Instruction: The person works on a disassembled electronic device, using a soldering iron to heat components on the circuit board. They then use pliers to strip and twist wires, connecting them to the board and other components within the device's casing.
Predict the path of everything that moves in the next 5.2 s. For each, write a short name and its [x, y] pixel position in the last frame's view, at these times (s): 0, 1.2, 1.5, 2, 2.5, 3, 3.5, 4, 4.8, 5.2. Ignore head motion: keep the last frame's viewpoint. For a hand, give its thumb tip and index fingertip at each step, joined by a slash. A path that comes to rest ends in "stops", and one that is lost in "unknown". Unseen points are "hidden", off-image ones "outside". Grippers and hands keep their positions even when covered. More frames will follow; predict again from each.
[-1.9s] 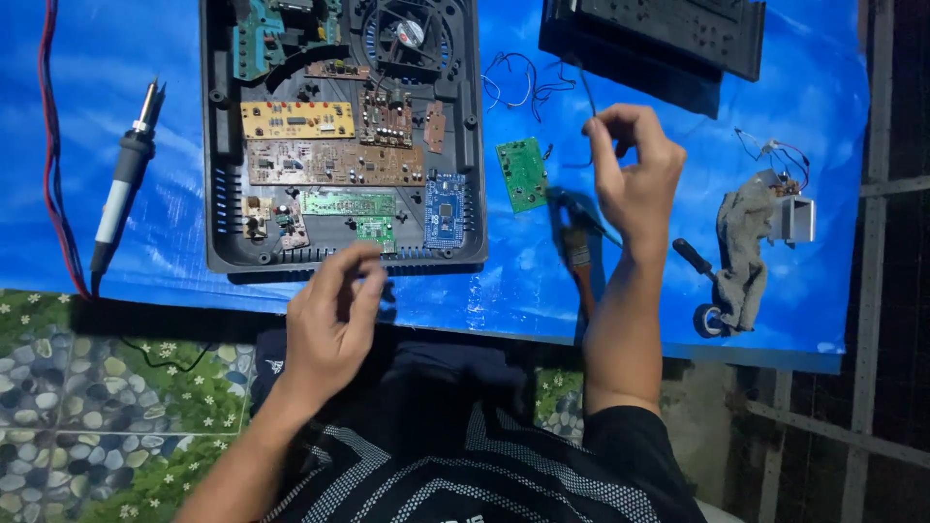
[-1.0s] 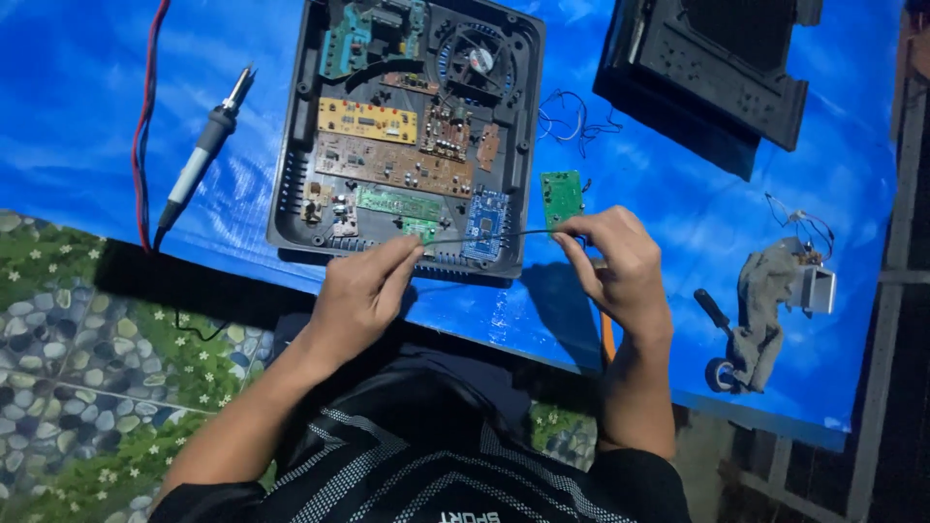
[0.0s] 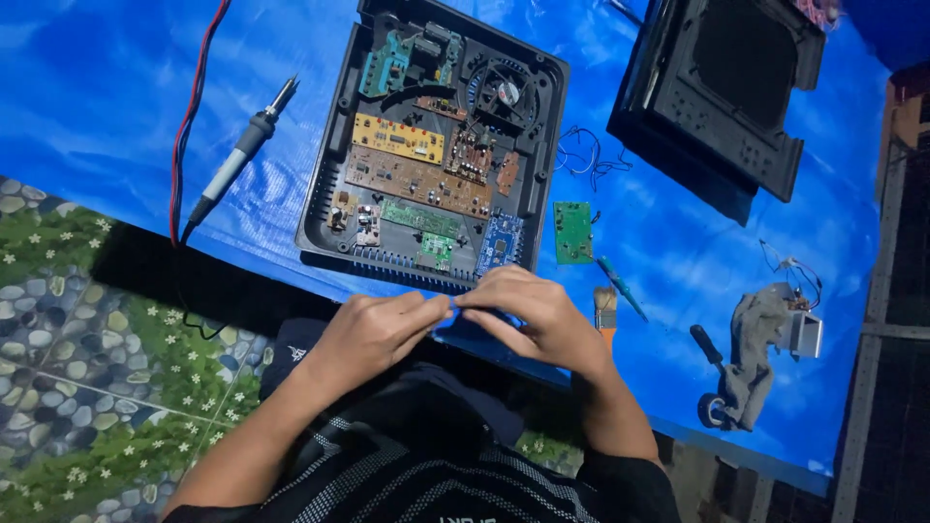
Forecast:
black wire: [453, 302] [577, 29] [573, 49] [570, 46] [567, 44] [564, 41] [563, 41] [559, 40] [551, 34] [545, 39]
left hand: [437, 317]/[462, 296] [370, 144]/[363, 115] [448, 43]/[448, 24] [455, 33]/[446, 28] [443, 27]/[431, 34] [445, 26]/[430, 40] [443, 30]/[431, 37] [442, 30]/[429, 36] stops
right hand: [473, 311]/[458, 301] [481, 18]/[479, 13] [490, 41]/[483, 26] [478, 38]/[474, 30] [472, 36]/[469, 30] [468, 37]/[468, 32] [467, 36]/[469, 32] [467, 39]/[465, 32] [460, 38]/[459, 31] [454, 38]/[455, 33]

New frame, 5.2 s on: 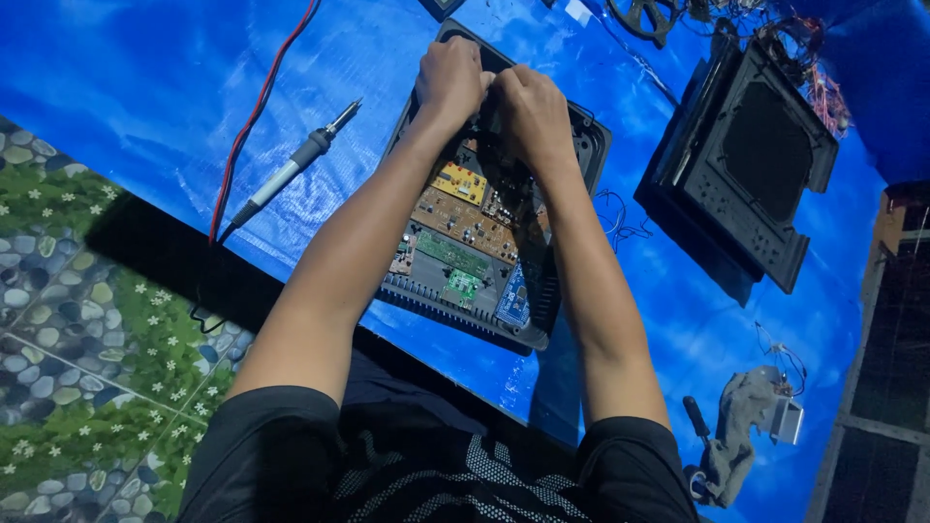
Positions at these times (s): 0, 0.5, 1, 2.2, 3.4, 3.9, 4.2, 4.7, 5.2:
black wire: [581, 109] [529, 96] [555, 102] [542, 95] [527, 112] stops
left hand: [484, 76]/[472, 78] [481, 74]/[471, 77] [476, 59]/[470, 57] [366, 228]/[358, 209] [367, 235]/[369, 224] stops
right hand: [503, 91]/[505, 87] [571, 124]/[564, 101] [599, 122]/[601, 116] [564, 112]/[564, 90] [557, 131]/[553, 107] [558, 130]/[553, 108] [555, 132]/[550, 110] [551, 131]/[547, 119] [553, 126]/[547, 111]

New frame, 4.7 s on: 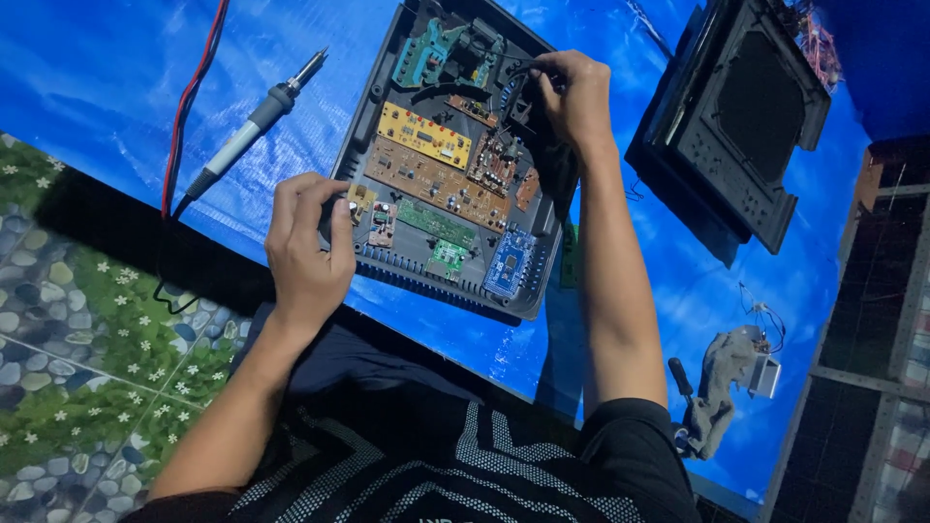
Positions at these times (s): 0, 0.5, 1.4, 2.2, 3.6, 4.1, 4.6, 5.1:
thin blue wire: hidden hidden hidden hidden [602, 163] [640, 201] [665, 234] [676, 257]
thin dark wire scrap: hidden hidden hidden hidden hidden hidden [655, 243] [652, 271]
left hand: [342, 202]/[342, 186] [342, 204]/[343, 188] [343, 203]/[344, 187] [345, 206]/[345, 190] [422, 291]/[432, 277] [463, 307]/[473, 294] [519, 289]/[523, 261] [541, 298]/[548, 277]
right hand: [540, 75]/[536, 61] [542, 70]/[536, 52] [542, 80]/[545, 61] [545, 63]/[548, 46] [614, 184]/[630, 171] [648, 201]/[653, 184] [683, 235]/[702, 212] [697, 252]/[723, 234]

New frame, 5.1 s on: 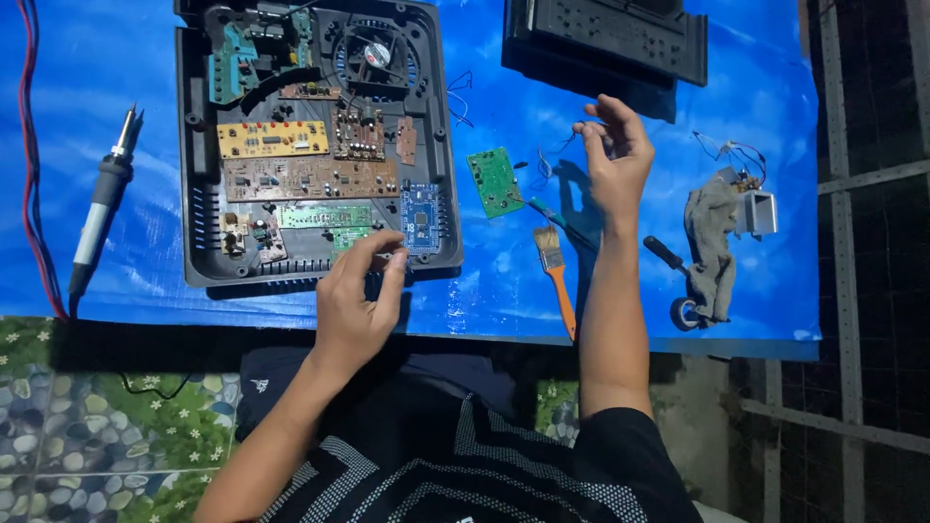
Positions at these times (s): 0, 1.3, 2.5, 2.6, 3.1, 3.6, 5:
thin blue wire: [567, 141] [588, 199] [540, 220] [539, 225] [516, 240] [497, 252] [437, 277]
thin dark wire scrap: [543, 169] hidden hidden hidden [502, 241] stops
left hand: [400, 255]/[402, 231] [541, 221]/[548, 216] [532, 224]/[540, 250] [532, 237]/[536, 259] [480, 263]/[501, 270] [440, 280]/[465, 286] [407, 289]/[424, 271]
right hand: [589, 125]/[601, 94] [631, 188]/[652, 178] [551, 209]/[569, 197] [551, 212]/[571, 199] [552, 213]/[560, 205] [554, 217]/[550, 216] [458, 273]/[453, 274]

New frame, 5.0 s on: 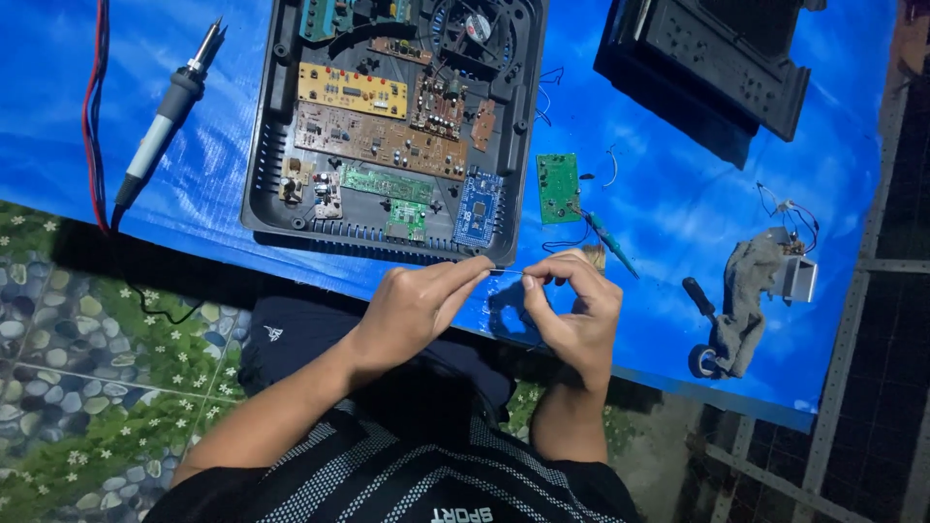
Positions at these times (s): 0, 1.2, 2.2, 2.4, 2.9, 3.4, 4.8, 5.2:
thin blue wire: [509, 270] [376, 189] [372, 188] [383, 195] [430, 252] [413, 253] [422, 8] [424, 15]
left hand: [477, 275]/[497, 261] [322, 229]/[330, 228] [300, 215]/[316, 215] [315, 222]/[328, 222] [438, 279]/[441, 289] [400, 251]/[416, 276] outside [366, 15]/outside
right hand: [528, 270]/[523, 271] [421, 167]/[420, 166] [429, 162]/[427, 162] [444, 165]/[440, 163] [431, 224]/[422, 221] [438, 243]/[420, 227] [459, 17]/outside [458, 25]/[453, 6]

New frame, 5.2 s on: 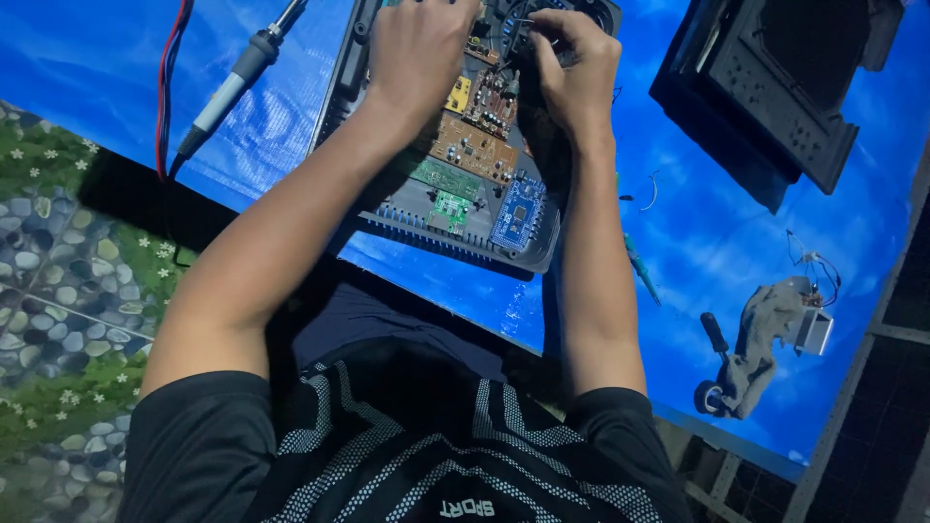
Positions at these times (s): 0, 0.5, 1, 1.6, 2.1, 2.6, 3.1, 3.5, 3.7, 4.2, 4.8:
thin blue wire: [506, 20] [503, 23] [501, 27] [501, 28] [530, 60] [540, 84] [529, 99] [533, 103] [526, 113] [495, 136] [499, 139]
left hand: [449, 10]/outside [451, 5]/outside [450, 12]/outside [461, 12]/outside [502, 54]/[496, 65] [524, 61]/[513, 75] [524, 71]/[512, 100] [523, 79]/[510, 92] [506, 93]/[490, 100] [430, 158]/[430, 167] [433, 160]/[431, 167]
right hand: [535, 36]/[535, 17] [533, 37]/[531, 18] [535, 46]/[529, 21] [523, 43]/[518, 22] [545, 93]/[548, 56] [537, 99]/[549, 83] [537, 117]/[539, 103] [532, 113]/[535, 104] [541, 114]/[540, 103] [536, 128]/[539, 111] [537, 132]/[540, 112]

